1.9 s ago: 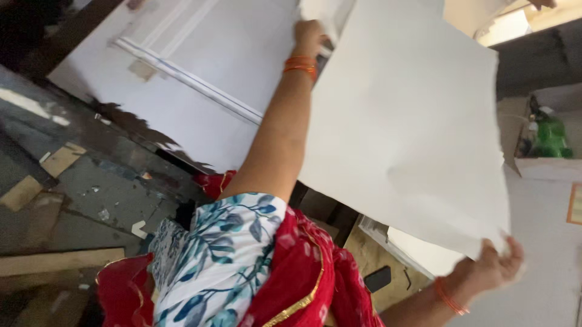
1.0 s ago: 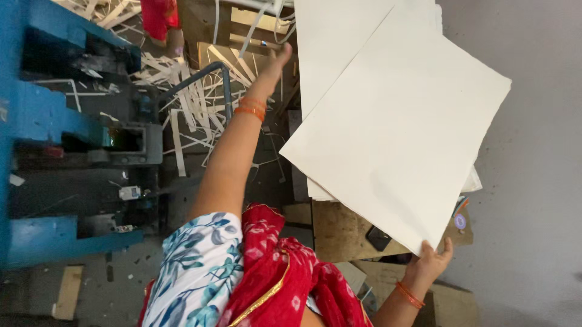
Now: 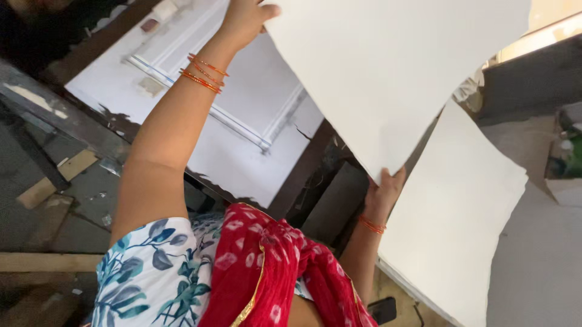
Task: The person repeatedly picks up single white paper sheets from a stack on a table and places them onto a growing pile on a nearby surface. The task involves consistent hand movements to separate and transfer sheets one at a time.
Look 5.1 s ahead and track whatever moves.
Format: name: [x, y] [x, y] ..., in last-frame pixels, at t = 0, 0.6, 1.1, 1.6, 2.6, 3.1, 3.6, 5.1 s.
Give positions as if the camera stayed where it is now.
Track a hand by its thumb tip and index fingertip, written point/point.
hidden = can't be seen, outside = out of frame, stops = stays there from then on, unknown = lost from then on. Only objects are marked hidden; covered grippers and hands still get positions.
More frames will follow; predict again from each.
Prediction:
white paper sheet: [391, 55] [282, 67] [242, 94] [242, 94] [242, 94] [242, 94] [242, 94] hidden
white paper sheet: [455, 213] [455, 213] [455, 213] [449, 230] [441, 191] [401, 177] [371, 88] hidden
white paper sheet: hidden hidden hidden hidden hidden [487, 246] [487, 246] [448, 225]
left hand: [279, 10]/[276, 9] [169, 62]/[156, 62] unknown
right hand: [385, 170]/[399, 158] [307, 156]/[315, 143] [401, 211]/[416, 217] [402, 216]/[405, 218] [403, 186]/[401, 185] [401, 290]/[400, 285] [388, 188]/[398, 175] [401, 208]/[404, 209]

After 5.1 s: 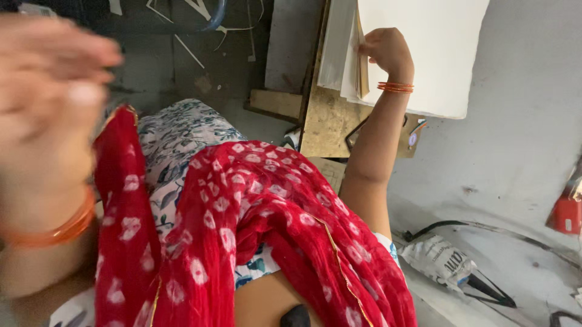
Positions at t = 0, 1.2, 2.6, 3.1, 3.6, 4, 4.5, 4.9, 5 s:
white paper sheet: [423, 45] outside outside outside stops
white paper sheet: hidden hidden [429, 14] [429, 14] [418, 46] [409, 43] [407, 20] outside [320, 10]
left hand: [152, 90]/[140, 53] [292, 68]/[294, 48] outside unknown
right hand: [359, 48]/[364, 46] [421, 95]/[420, 89] [211, 8]/outside [356, 55]/[375, 54] [349, 48]/[365, 40] [324, 39]/[346, 25] [305, 29]/[332, 14] [381, 132]/[396, 126] [368, 139]/[379, 131]

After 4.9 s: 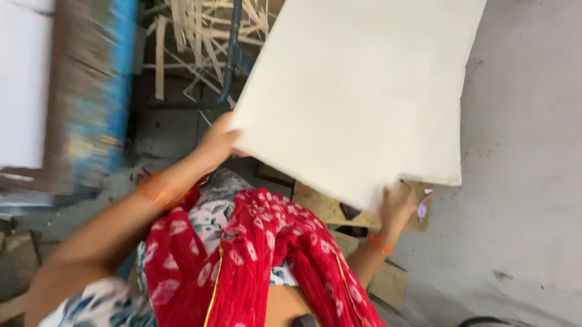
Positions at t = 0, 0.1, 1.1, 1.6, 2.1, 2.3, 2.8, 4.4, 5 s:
white paper sheet: [336, 86] [323, 94] outside [132, 72] [132, 72] [132, 72] [132, 72] [132, 72] hidden
white paper sheet: [441, 118] [441, 118] [441, 118] [441, 118] [406, 109] [402, 110] [403, 96] outside [127, 57]
left hand: [246, 133]/[254, 119] [224, 128]/[231, 112] outside unknown
right hand: [381, 187]/[394, 182] [370, 194]/[380, 187] [255, 93]/[255, 79] [358, 132]/[375, 127] [351, 112]/[360, 108] [344, 107]/[353, 106] [333, 99]/[347, 94] [282, 82]/[279, 71] [364, 128]/[376, 121]

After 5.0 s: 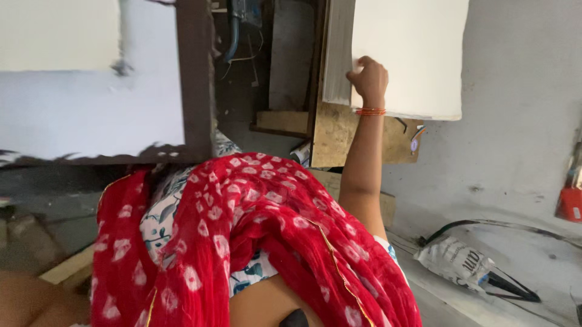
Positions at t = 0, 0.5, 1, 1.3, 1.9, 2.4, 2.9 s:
white paper sheet: [409, 50] [392, 48] [390, 48] [386, 40] [337, 6] outside outside
right hand: [347, 74]/[359, 63] [329, 58]/[336, 48] [314, 58]/[323, 46] [302, 57]/[315, 45] [395, 123]/[397, 118] [244, 14]/outside [221, 50]/[214, 34]

